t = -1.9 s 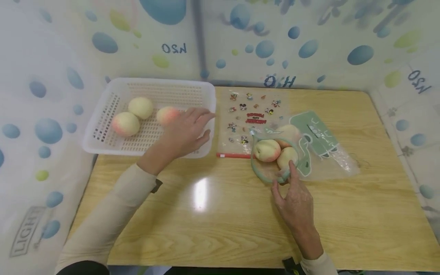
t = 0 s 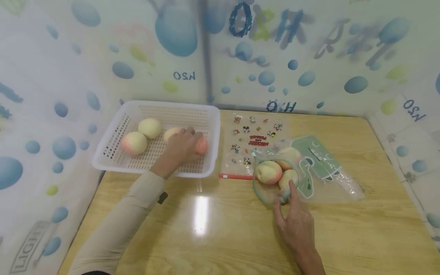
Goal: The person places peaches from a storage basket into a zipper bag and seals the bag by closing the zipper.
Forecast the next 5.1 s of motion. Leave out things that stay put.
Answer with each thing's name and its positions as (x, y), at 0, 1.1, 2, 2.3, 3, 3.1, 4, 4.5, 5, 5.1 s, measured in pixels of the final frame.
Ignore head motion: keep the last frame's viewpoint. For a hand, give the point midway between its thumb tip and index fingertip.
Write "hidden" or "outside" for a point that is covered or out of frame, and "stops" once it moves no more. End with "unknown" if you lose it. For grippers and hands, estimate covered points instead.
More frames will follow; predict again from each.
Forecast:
pink and yellow peach: (198, 144) (221, 150) (255, 175) (263, 185) (263, 193) (263, 192) (269, 183) (275, 177) stops
left hand: (198, 146) (219, 154) (253, 179) (261, 189) (256, 197) (256, 195) (256, 185) (263, 187) (256, 186) (252, 178)

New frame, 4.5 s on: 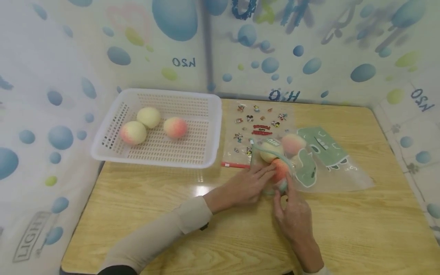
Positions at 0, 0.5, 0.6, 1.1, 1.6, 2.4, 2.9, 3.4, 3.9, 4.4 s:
pink and yellow peach: (278, 170) (280, 171) (280, 171) (280, 171) (280, 171) (287, 169) (299, 165) (305, 157) (314, 163) hidden
clear zipper bag with green print: (311, 160) (311, 160) (311, 160) (310, 160) (310, 160) (310, 159) (315, 158) (321, 149) (328, 147) (301, 158)
left hand: (265, 179) (258, 178) (254, 170) (254, 145) (253, 141) (263, 136) (274, 124) (282, 112) (287, 106) (263, 121)
right hand: (278, 184) (283, 184) (284, 184) (287, 183) (290, 183) (304, 180) (324, 174) (349, 164) (373, 167) (314, 178)

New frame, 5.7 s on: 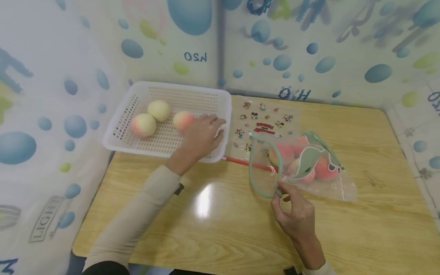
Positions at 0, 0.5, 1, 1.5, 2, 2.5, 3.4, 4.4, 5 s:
pink and yellow peach: (184, 122) (186, 122) (188, 121) (186, 121) (187, 122) (189, 125) (204, 131) (220, 134) (243, 152)
left hand: (220, 126) (194, 121) (188, 122) (184, 124) (185, 124) (189, 127) (204, 132) (220, 135) (242, 155)

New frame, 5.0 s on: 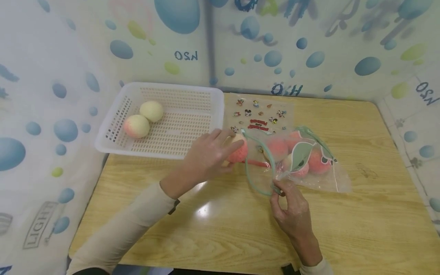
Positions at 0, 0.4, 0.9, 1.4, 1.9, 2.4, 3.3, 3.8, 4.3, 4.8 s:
pink and yellow peach: (235, 149) (250, 159) (254, 165) (259, 161) (259, 162) (259, 162) (283, 167) (308, 162) (325, 155) (325, 161)
clear zipper bag with green print: (296, 159) (296, 159) (296, 159) (296, 159) (296, 159) (298, 160) (306, 157) (315, 148) (325, 150) (329, 153)
left hand: (234, 153) (245, 162) (249, 169) (244, 168) (241, 151) (243, 146) (266, 129) (275, 116) (277, 105) (274, 115)
right hand: (272, 188) (271, 187) (271, 187) (272, 186) (274, 186) (277, 189) (301, 186) (344, 181) (390, 178) (406, 173)

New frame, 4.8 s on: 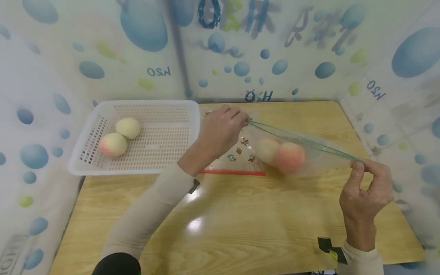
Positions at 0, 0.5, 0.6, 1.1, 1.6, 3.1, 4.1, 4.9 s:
pink and yellow peach: (289, 157) (291, 166) (291, 168) (287, 171) (272, 184) stops
clear zipper bag with green print: (292, 150) (289, 157) (289, 158) (287, 160) (282, 164) (285, 165) stops
left hand: (242, 120) (236, 142) (235, 143) (236, 146) (237, 151) (240, 153) (239, 154) (236, 153)
right hand: (356, 161) (353, 166) (353, 168) (345, 167) (262, 164) (251, 159) (254, 163) (259, 165)

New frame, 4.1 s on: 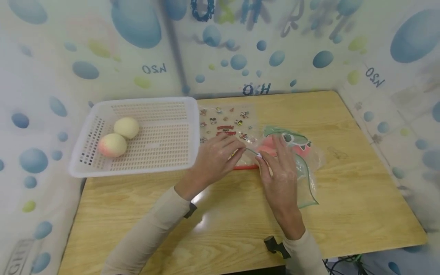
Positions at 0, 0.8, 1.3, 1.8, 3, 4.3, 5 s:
left hand: (240, 149) (237, 148) (244, 152) (241, 151) (239, 147) (236, 144) (232, 140)
right hand: (256, 157) (261, 159) (259, 161) (262, 162) (272, 169) (287, 175) (300, 172)

